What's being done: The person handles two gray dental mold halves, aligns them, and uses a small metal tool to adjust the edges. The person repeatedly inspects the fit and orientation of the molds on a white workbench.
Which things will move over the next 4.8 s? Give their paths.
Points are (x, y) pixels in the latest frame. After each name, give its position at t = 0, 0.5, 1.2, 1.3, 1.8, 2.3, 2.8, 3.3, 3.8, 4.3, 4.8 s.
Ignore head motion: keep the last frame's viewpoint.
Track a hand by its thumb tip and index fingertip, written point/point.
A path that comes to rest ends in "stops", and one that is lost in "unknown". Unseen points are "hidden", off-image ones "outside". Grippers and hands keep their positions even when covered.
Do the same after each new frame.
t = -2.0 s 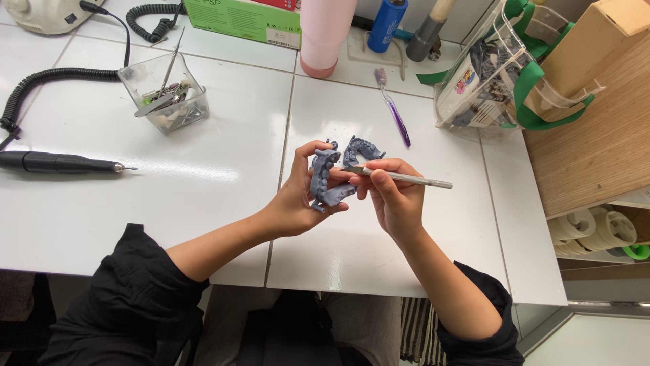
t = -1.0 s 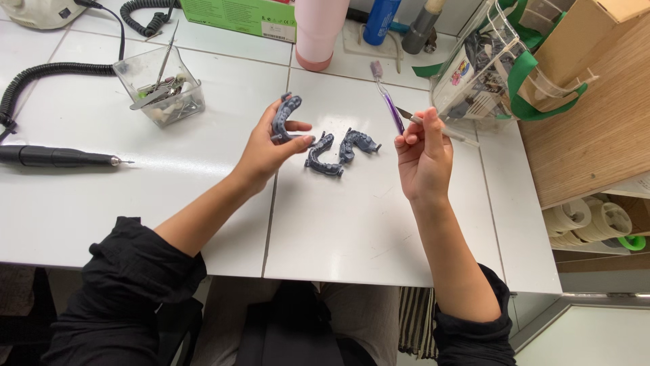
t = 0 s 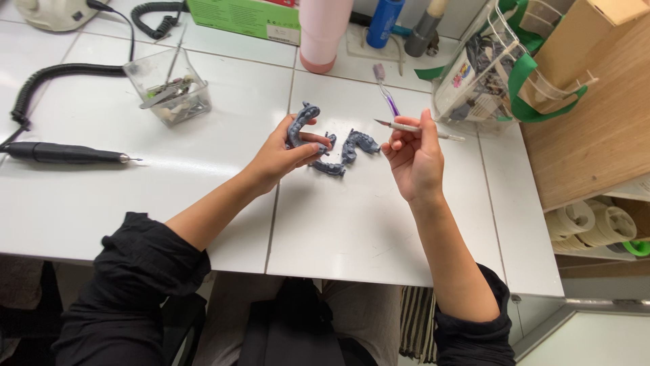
gray dental arch mold: (300, 127) (274, 127) (260, 115) (261, 117) (256, 136) (256, 120) (269, 142) (270, 144) (270, 146) (273, 141) (273, 141)
gray dental mold half, hollow base: (357, 143) (357, 143) (357, 143) (357, 143) (357, 143) (357, 143) (357, 143) (357, 143) (357, 143) (355, 157) (360, 152)
silver metal craft knife: (419, 130) (371, 119) (176, 90) (173, 90) (170, 99) stops
left hand: (316, 148)/(315, 125) (308, 146)/(302, 129) (320, 154)/(306, 124) (320, 155)/(304, 124) (316, 140)/(294, 116) (306, 129)/(292, 109) (307, 141)/(302, 122) (310, 145)/(302, 124) (292, 138)/(291, 127) (309, 155)/(303, 136) (304, 217)/(319, 176)
right hand: (429, 115)/(402, 124) (360, 117)/(356, 105) (184, 87)/(173, 84) (184, 87)/(172, 84) (210, 65)/(205, 69) (324, 187)/(322, 155) (330, 190)/(328, 161) (327, 202)/(326, 189) (322, 209)/(317, 193) (349, 162)/(353, 139) (363, 159)/(367, 139)

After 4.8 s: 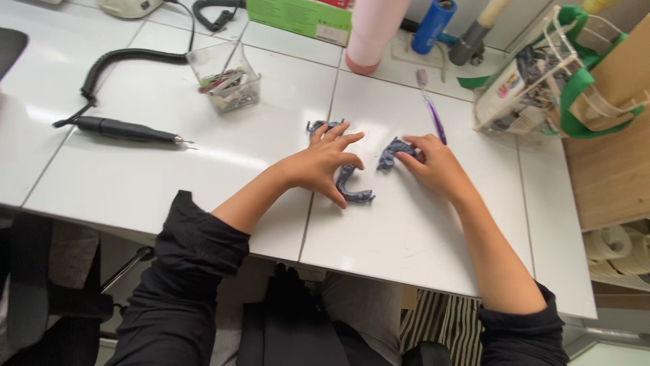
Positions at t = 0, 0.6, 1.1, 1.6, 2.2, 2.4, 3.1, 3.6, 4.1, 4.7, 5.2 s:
gray dental mold half, narrow arch: (348, 187) (348, 187) (348, 187) (348, 187) (348, 187) (348, 187) (348, 187) (348, 187) (348, 187) (348, 187) (372, 150)
gray dental mold half, hollow base: (397, 151) (381, 157) (371, 169) (358, 176) (357, 178) (357, 179) (356, 180) (361, 170) (380, 143) (394, 137) (394, 137)
left hand: (341, 209)/(357, 172) (348, 208)/(360, 148) (341, 183)/(348, 157) (332, 151)/(343, 150) (332, 148)/(346, 148) (333, 149)/(347, 148) (340, 156)/(356, 148) (364, 177)/(368, 125) (350, 161)/(365, 114) (341, 139)/(353, 125) (361, 181)/(373, 133)
right hand: (401, 158)/(405, 139) (388, 167)/(397, 149) (386, 182)/(385, 175) (375, 188)/(371, 181) (375, 192)/(369, 186) (375, 193)/(371, 187) (374, 194)/(369, 187) (381, 181)/(378, 175) (393, 165)/(396, 157) (378, 178)/(383, 162) (381, 172)/(385, 161)

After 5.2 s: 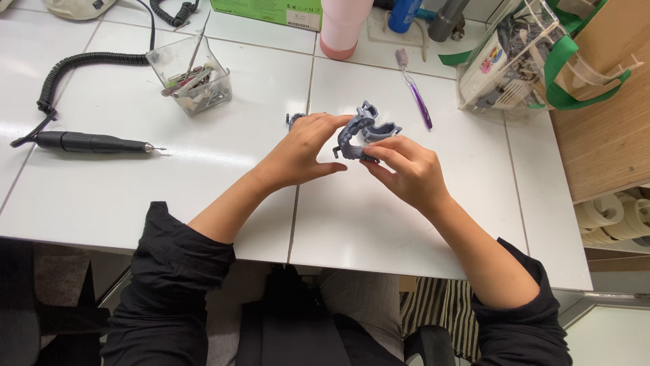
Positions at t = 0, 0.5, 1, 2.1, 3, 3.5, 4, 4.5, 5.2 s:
gray dental mold half, narrow arch: (351, 138) (357, 132) (356, 147) (299, 98) (339, 136) (340, 141) (340, 144) (340, 146) (332, 128)
gray dental mold half, hollow base: (377, 125) (377, 125) (377, 125) (370, 126) (358, 138) (357, 140) (357, 142) (355, 142) (346, 123)
left hand: (344, 171)/(354, 120) (349, 161)/(335, 86) (349, 162)/(359, 136) (311, 98)/(304, 98) (336, 130)/(339, 126) (338, 133)/(343, 133) (338, 132)/(343, 135) (337, 132)/(342, 136) (319, 114)/(330, 124)
right hand: (364, 161)/(368, 150) (371, 155)/(373, 144) (377, 154)/(374, 146) (376, 143)/(385, 136) (368, 157)/(369, 139) (367, 162)/(367, 142) (367, 164)/(367, 145) (364, 166)/(363, 146) (359, 171)/(385, 128)

